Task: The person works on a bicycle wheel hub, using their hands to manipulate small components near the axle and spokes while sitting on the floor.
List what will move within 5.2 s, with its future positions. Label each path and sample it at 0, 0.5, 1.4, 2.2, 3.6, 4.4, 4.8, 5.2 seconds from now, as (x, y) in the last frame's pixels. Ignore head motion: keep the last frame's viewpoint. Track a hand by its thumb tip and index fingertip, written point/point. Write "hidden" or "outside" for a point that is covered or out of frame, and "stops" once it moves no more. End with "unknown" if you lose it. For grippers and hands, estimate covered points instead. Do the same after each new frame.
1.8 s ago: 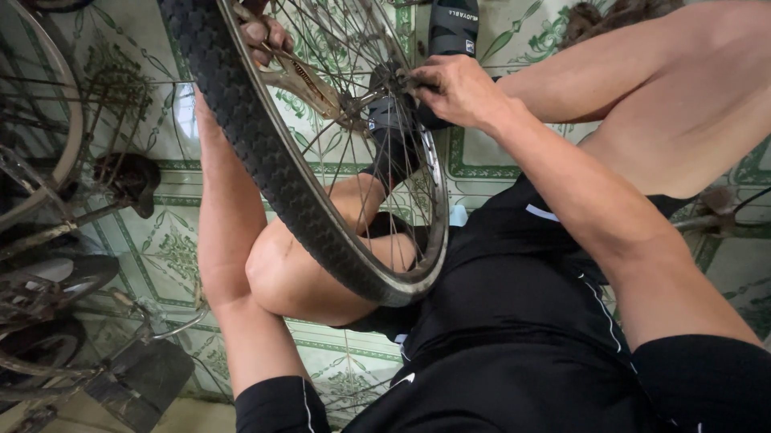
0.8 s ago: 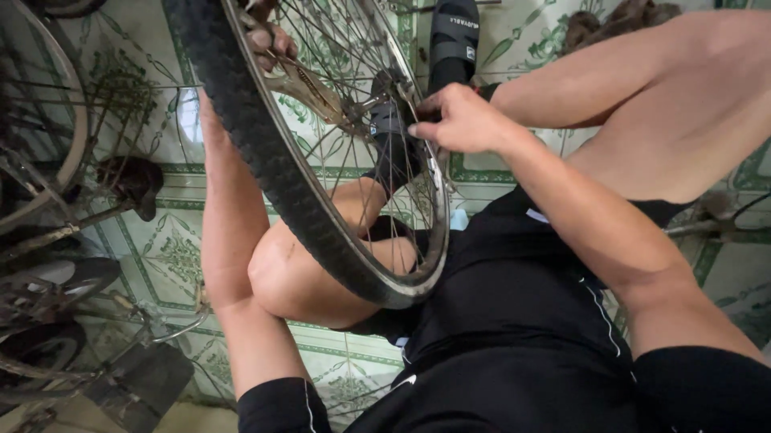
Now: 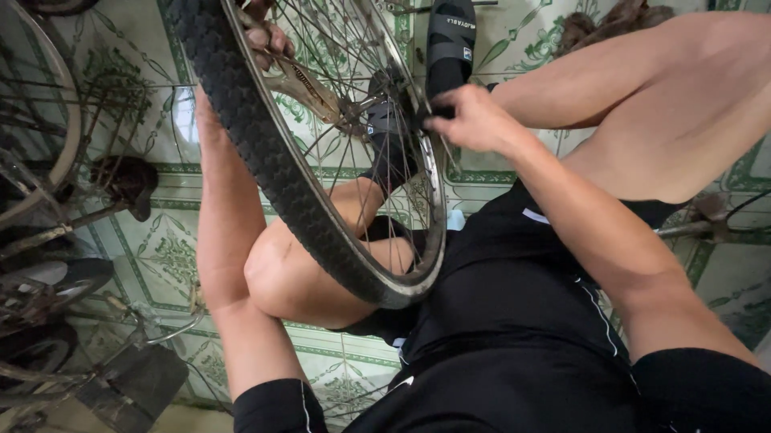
small metal wrench: (435, 132) (420, 81) (420, 94) (423, 105) (428, 116) (421, 85) (419, 91) (418, 92)
left hand: (244, 69)/(255, 48) (250, 61)/(251, 26) (241, 68)/(256, 59) (232, 66)/(251, 50) (237, 72)/(257, 59) stops
right hand: (429, 124)/(433, 104) (423, 99)/(417, 80) (417, 107)/(411, 88) (418, 114)/(419, 93) (430, 121)/(433, 103) (418, 102)/(414, 84) stops

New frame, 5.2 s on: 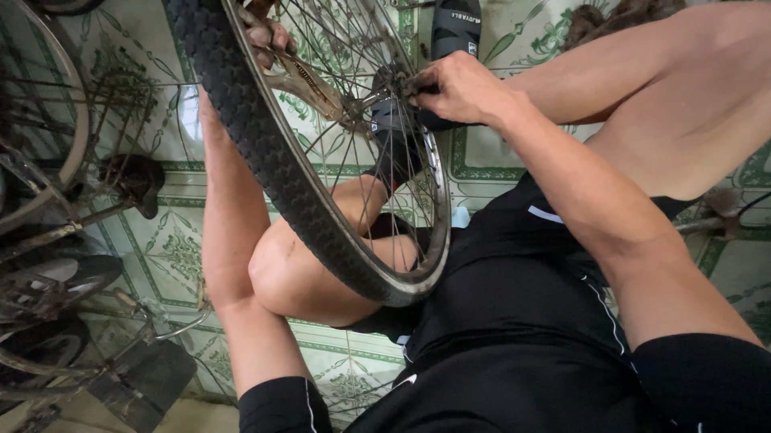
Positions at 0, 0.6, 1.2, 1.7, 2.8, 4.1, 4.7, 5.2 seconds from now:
small metal wrench: (419, 87) (431, 120) (434, 147) (438, 134) (408, 62) (414, 81) (433, 115) (436, 149)
left hand: (237, 68)/(254, 57) (238, 69)/(253, 55) (256, 66)/(262, 46) (247, 64)/(258, 52) (248, 57)/(255, 50) unknown
right hand: (418, 101)/(412, 85) (418, 114)/(414, 96) (415, 123)/(422, 122) (428, 121)/(430, 112) (419, 80)/(404, 61) (419, 94)/(412, 78) (424, 115)/(417, 94) (417, 131)/(420, 115)

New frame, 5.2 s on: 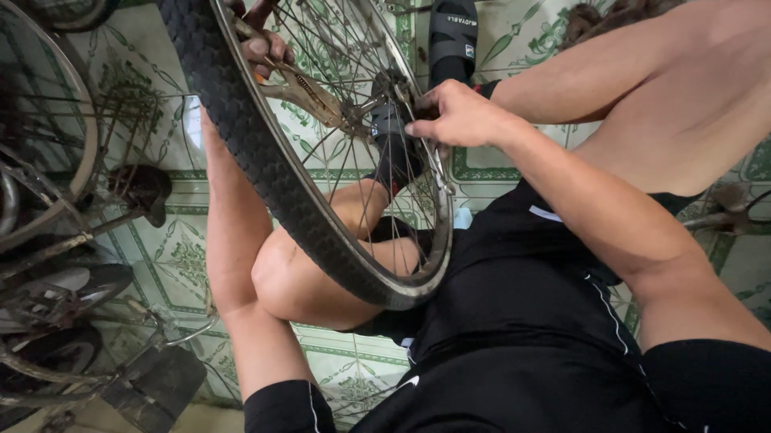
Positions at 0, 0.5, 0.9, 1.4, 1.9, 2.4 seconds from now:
small metal wrench: (432, 149) (429, 77) (417, 71) (396, 63) (400, 72) (415, 88)
right hand: (413, 132)/(417, 116) (425, 80)/(430, 58) (430, 84)/(416, 65) (414, 82)/(399, 65) (415, 85)/(400, 69) (423, 101)/(412, 78)

